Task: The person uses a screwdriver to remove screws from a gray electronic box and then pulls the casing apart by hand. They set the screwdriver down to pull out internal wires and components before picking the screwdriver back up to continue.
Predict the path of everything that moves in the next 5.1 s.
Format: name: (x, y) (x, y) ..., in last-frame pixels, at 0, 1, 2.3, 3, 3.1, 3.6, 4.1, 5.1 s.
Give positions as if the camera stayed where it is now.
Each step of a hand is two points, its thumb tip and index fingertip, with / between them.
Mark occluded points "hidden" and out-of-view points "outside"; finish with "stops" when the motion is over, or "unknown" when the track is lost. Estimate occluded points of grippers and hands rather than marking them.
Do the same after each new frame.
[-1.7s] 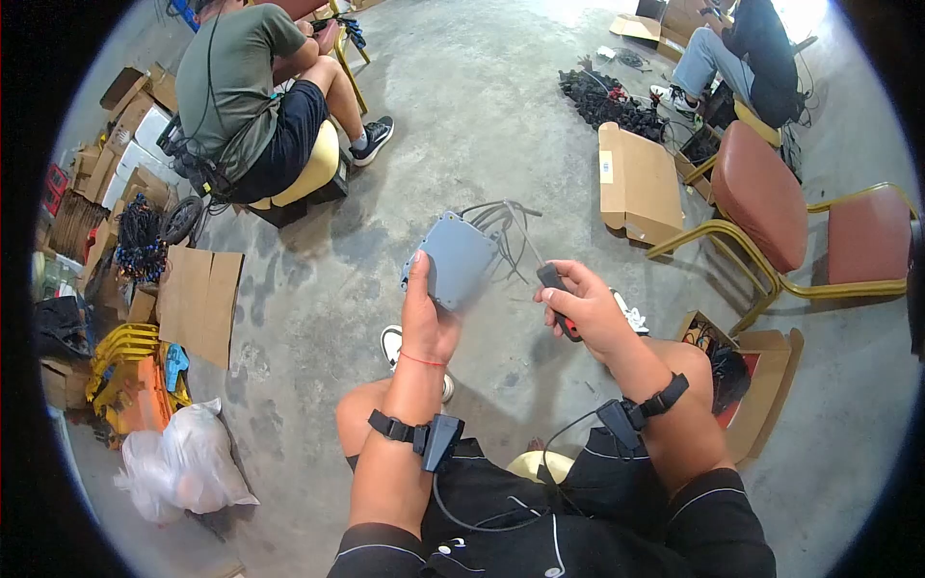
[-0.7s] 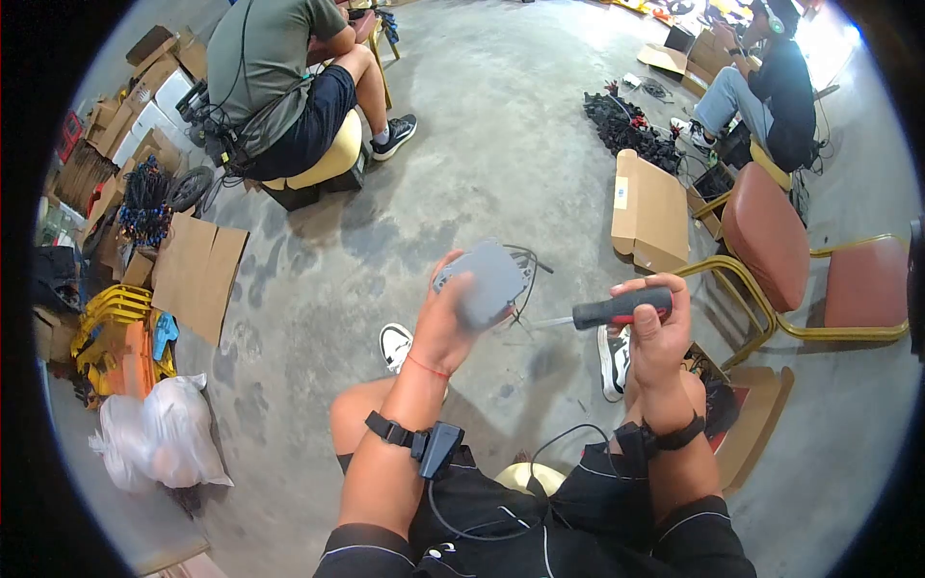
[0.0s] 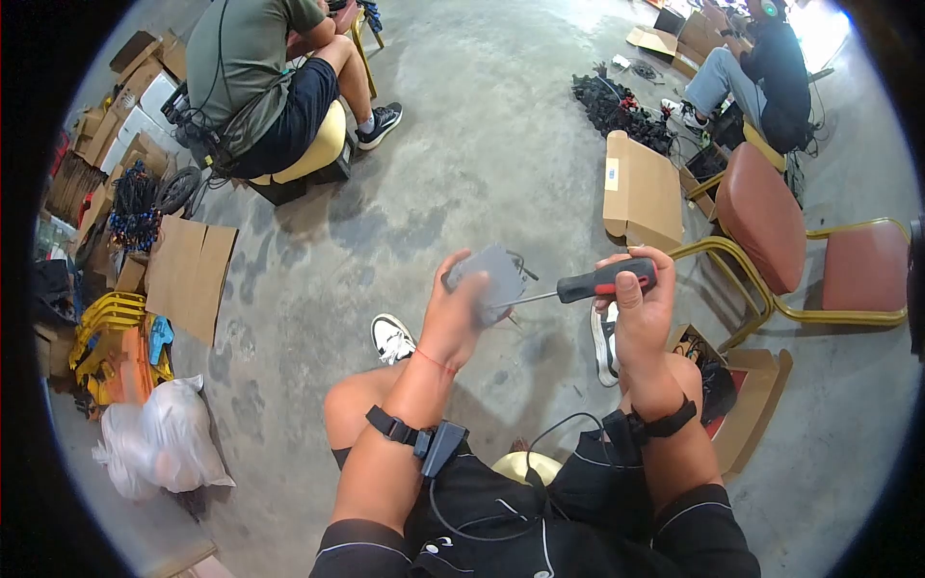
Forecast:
gray electronic box with wires: (488, 283) (484, 288) (508, 285) (512, 291) (510, 292) (503, 294) (502, 295) (504, 302)
black and red screwdriver: (578, 288) (574, 274) (602, 271) (599, 266) (597, 264) (589, 255) (588, 252) (575, 251)
left hand: (484, 275)/(471, 253) (485, 276)/(465, 259) (503, 274)/(491, 254) (506, 279)/(494, 261) (505, 280)/(494, 263) (499, 279)/(497, 267) (499, 278)/(498, 271) (496, 279)/(502, 278)
right hand: (623, 275)/(631, 250) (619, 263)/(630, 228) (650, 257)/(655, 226) (643, 247)/(642, 222) (645, 246)/(639, 218) (642, 227)/(632, 204) (634, 220)/(631, 193) (628, 215)/(615, 188)

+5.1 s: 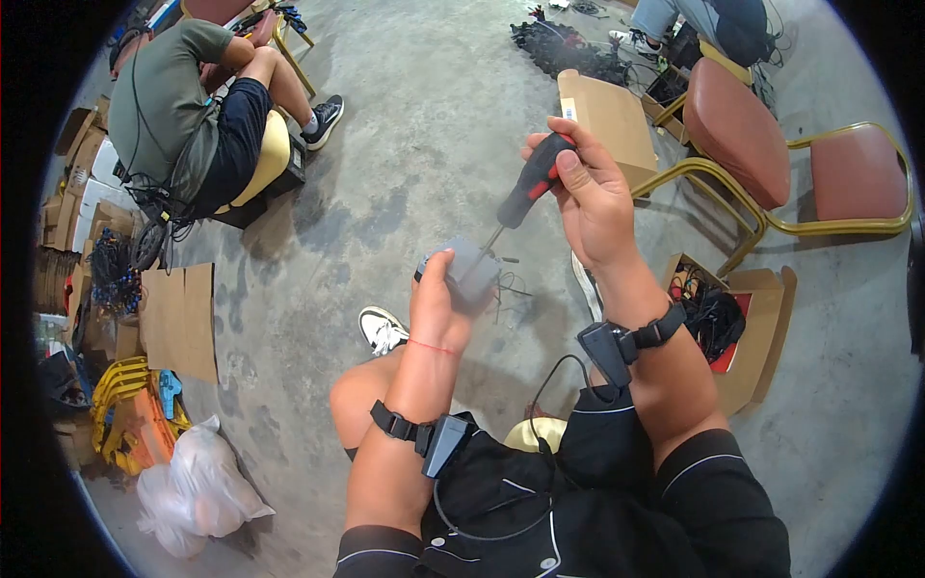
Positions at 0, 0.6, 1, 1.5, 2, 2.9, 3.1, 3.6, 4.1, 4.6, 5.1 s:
gray electronic box with wires: (465, 273) (470, 277) (474, 279) (483, 285) (475, 275) (488, 291) (486, 287) (485, 293) (487, 299) (490, 294) (491, 278)
black and red screwdriver: (517, 204) (521, 206) (523, 210) (525, 212) (532, 204) (530, 219) (532, 216) (522, 221) (516, 227) (520, 224) (567, 212)
left hand: (450, 252)/(458, 248) (453, 253)/(461, 252) (458, 258)/(467, 257) (465, 267)/(477, 263) (458, 255)/(471, 252) (469, 268)/(483, 268) (468, 266)/(481, 263) (464, 269)/(481, 268) (466, 277)/(481, 276) (472, 274)/(487, 273) (479, 254)/(489, 249)
right hand: (569, 149)/(550, 123) (569, 151)/(547, 128) (568, 155)/(552, 133) (552, 156)/(543, 138) (586, 152)/(574, 132) (592, 159)/(571, 141) (584, 156)/(576, 141) (567, 164)/(550, 135) (556, 169)/(539, 148) (558, 166)/(541, 143) (583, 155)/(585, 135)

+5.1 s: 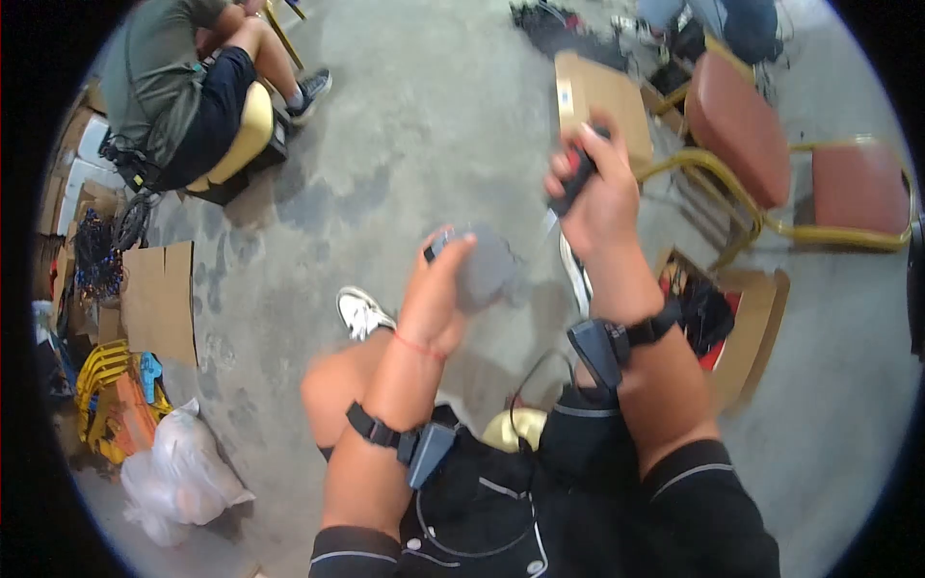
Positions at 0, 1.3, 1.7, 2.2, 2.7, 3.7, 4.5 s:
gray electronic box with wires: (477, 264) (377, 186) (370, 199) (357, 201) (354, 203) (345, 248) (339, 236)
black and red screwdriver: (565, 197) (547, 212) (529, 197) (512, 222) (520, 249) (483, 334) (479, 309)
left hand: (465, 237)/(476, 233) (406, 199)/(359, 172) (404, 217)/(353, 183) (394, 221)/(339, 183) (381, 232)/(327, 180) (371, 285)/(332, 212) (374, 257)/(341, 205)
right hand: (587, 135)/(589, 114) (570, 145)/(564, 161) (614, 195)/(590, 189) (598, 217)/(574, 213) (601, 234)/(558, 266) (519, 373)/(503, 330) (522, 351)/(495, 315)

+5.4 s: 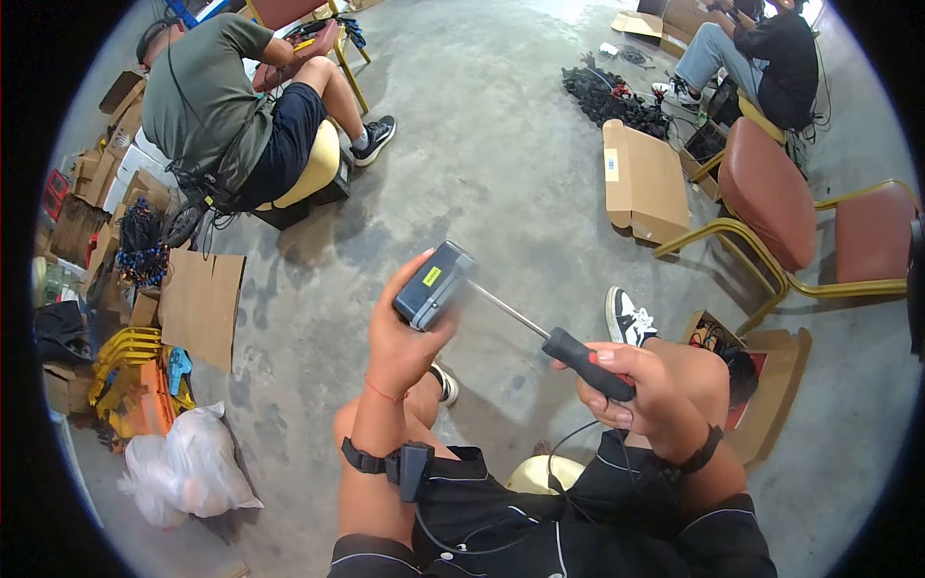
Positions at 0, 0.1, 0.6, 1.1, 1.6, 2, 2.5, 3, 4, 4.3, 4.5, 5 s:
gray electronic box with wires: (434, 285) (432, 287) (428, 301) (424, 293) (426, 295) (412, 292) (422, 286) (424, 290) (440, 288) stops
black and red screwdriver: (558, 342) (558, 343) (549, 353) (545, 340) (546, 342) (527, 334) (537, 326) (535, 341) (553, 337) (552, 339) (559, 341) (551, 338)
left hand: (457, 313)/(434, 256) (457, 313)/(433, 254) (448, 331)/(425, 271) (444, 319)/(424, 262) (443, 319)/(426, 264) (429, 314)/(407, 266) (435, 311)/(424, 259) (443, 311)/(426, 260) (459, 311)/(440, 259) (463, 309)/(442, 256) (459, 309)/(446, 255) (461, 317)/(444, 262)
right hand: (602, 355)/(559, 366) (602, 351)/(559, 366) (570, 388)/(565, 356) (563, 372)/(558, 327) (565, 367)/(549, 328) (542, 359)/(534, 321) (546, 352)/(549, 320) (563, 345)/(525, 336) (571, 349)/(547, 345) (571, 350)/(545, 344) (580, 347)/(546, 346) (565, 362)/(559, 326)

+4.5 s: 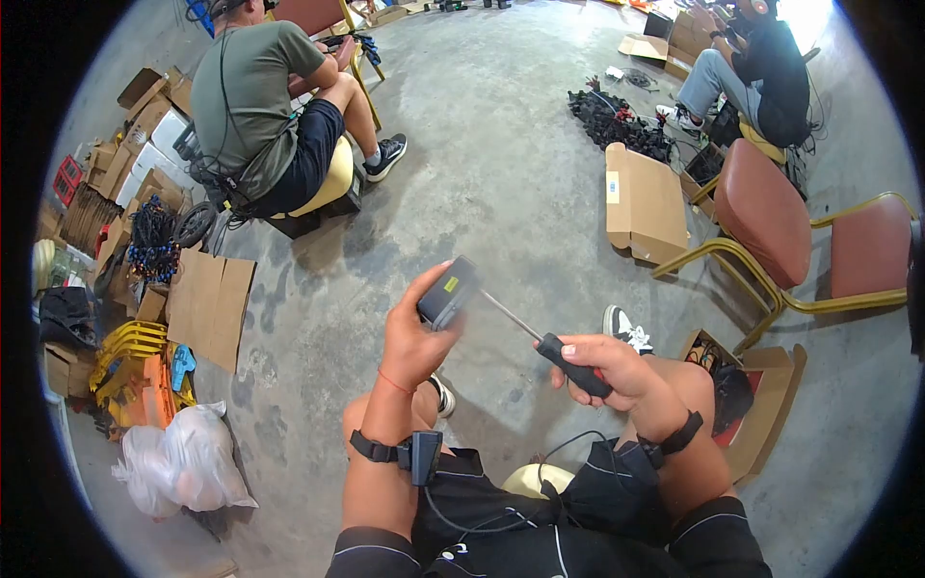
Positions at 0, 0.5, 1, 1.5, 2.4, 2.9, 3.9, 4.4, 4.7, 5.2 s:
gray electronic box with wires: (448, 293) (447, 294) (458, 291) (456, 290) (455, 290) (450, 290) (447, 290) (452, 293) (464, 302) (480, 314)
black and red screwdriver: (549, 345) (543, 343) (558, 338) (555, 349) (551, 344) (550, 341) (554, 332) (551, 336) (549, 347) (545, 375)
left hand: (460, 313)/(450, 264) (462, 322)/(448, 271) (470, 317)/(457, 264) (474, 315)/(457, 263) (471, 313)/(453, 263) (463, 313)/(445, 262) (465, 314)/(443, 261) (467, 315)/(449, 264) (470, 324)/(463, 272) (475, 337)/(488, 289)
right hand: (568, 351)/(538, 350) (555, 366)/(551, 333) (570, 361)/(570, 327) (576, 358)/(545, 360) (566, 367)/(559, 356) (561, 368)/(558, 353) (562, 354)/(573, 326) (550, 356)/(562, 326) (544, 351)/(541, 331) (530, 359)/(524, 360)

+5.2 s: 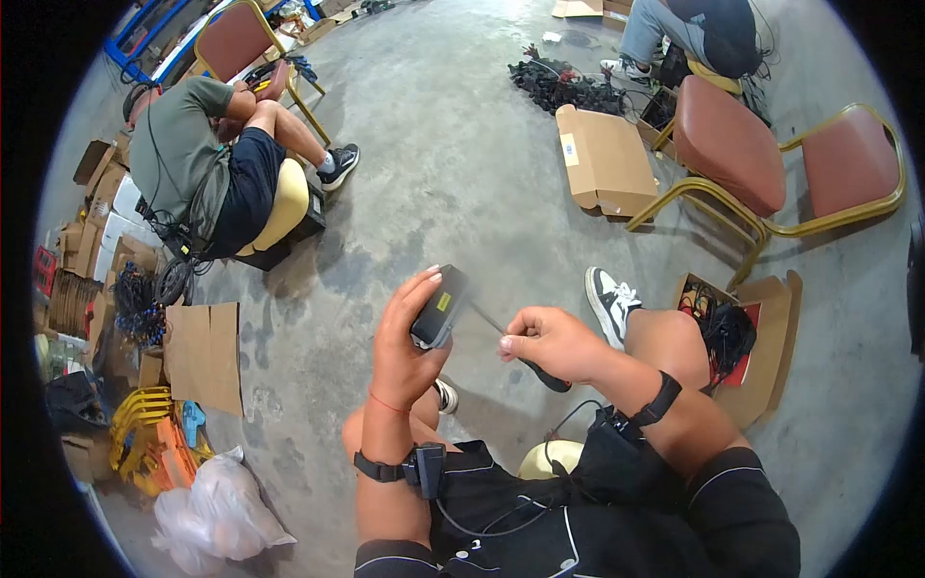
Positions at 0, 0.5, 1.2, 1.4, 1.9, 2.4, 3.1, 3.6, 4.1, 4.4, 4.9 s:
gray electronic box with wires: (439, 306) (449, 313) (457, 312) (454, 313) (459, 316) (470, 311) (475, 305) (478, 308) (440, 297) (428, 292) (424, 296)
black and red screwdriver: (525, 354) (535, 350) (534, 346) (536, 350) (542, 361) (545, 363) (545, 359) (541, 361) (544, 334) (519, 354) (536, 353)
left hand: (441, 330)/(440, 280) (450, 338)/(452, 289) (454, 339)/(460, 287) (453, 339)/(457, 288) (456, 341)/(459, 289) (468, 332)/(472, 285) (478, 328)/(486, 282) (479, 329)/(492, 286) (456, 318)/(433, 274) (446, 310)/(418, 268) (439, 312)/(415, 270)
right hand: (505, 341)/(500, 343) (502, 331)/(500, 338) (498, 324)/(493, 331) (494, 326)/(491, 332) (491, 327)/(499, 325) (498, 311)/(494, 322) (510, 303)/(509, 317) (511, 305)/(512, 316) (516, 299)/(514, 276) (520, 276)/(509, 271) (523, 331)/(519, 312)

